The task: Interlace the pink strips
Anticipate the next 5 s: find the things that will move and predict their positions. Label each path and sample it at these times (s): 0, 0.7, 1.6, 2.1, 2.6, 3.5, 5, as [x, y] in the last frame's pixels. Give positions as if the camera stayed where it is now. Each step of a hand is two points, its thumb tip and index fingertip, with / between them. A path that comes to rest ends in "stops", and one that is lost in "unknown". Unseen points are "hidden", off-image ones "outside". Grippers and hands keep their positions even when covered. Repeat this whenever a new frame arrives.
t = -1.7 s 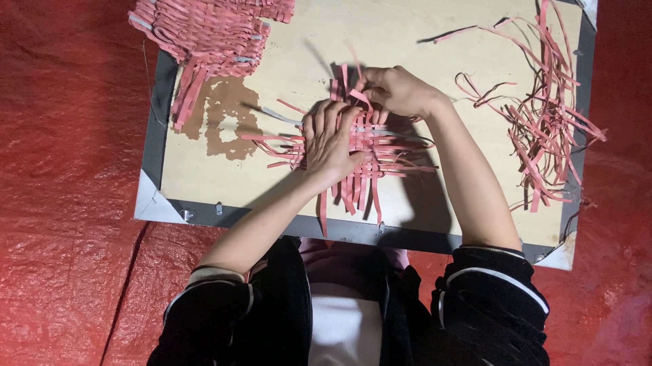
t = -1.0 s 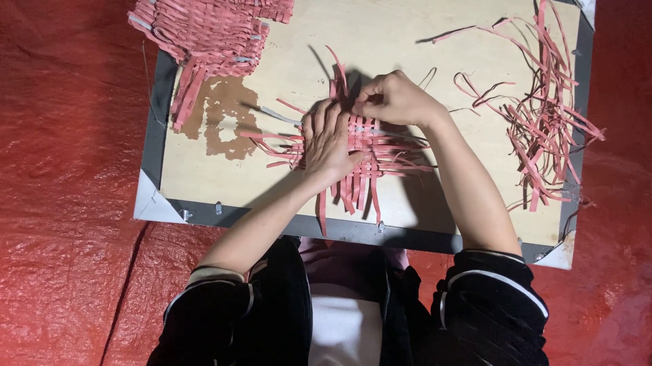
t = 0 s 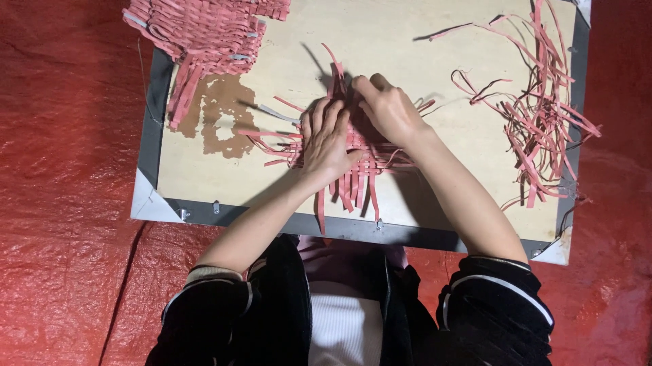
small pink woven mat with long loose strip ends: [350, 145] [349, 146] [340, 139] [342, 140] [342, 143] [344, 134] [346, 131]
left hand: [364, 157]/[348, 111] [365, 155]/[349, 114] [329, 81]/[326, 71] [330, 62]/[327, 58] [349, 68]/[342, 77] [323, 100]/[324, 98] [328, 122]/[339, 97]
right hand: [366, 106]/[360, 91] [353, 99]/[345, 90] [343, 101]/[343, 103] [343, 95]/[352, 104] [341, 93]/[345, 97] [343, 106]/[335, 99] [369, 123]/[356, 99]

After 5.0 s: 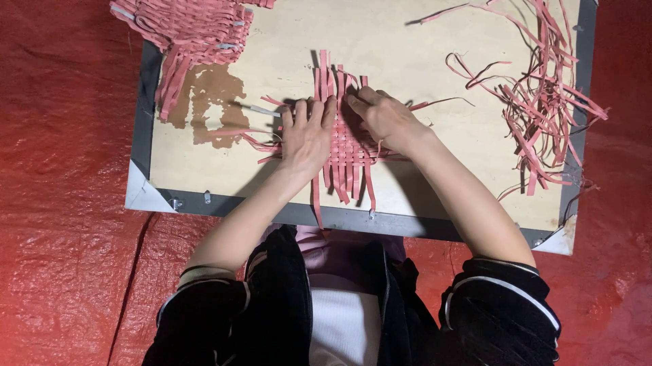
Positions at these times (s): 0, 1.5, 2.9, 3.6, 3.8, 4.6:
left hand: [321, 128]/[331, 102] [333, 123]/[351, 104] [314, 166]/[308, 111] [314, 161]/[308, 113] [315, 160]/[308, 113] [369, 151]/[378, 121]
right hand: [364, 127]/[350, 103] [411, 124]/[404, 111] [380, 163]/[381, 133] [379, 152]/[378, 142] [386, 155]/[389, 149] [381, 161]/[391, 158]

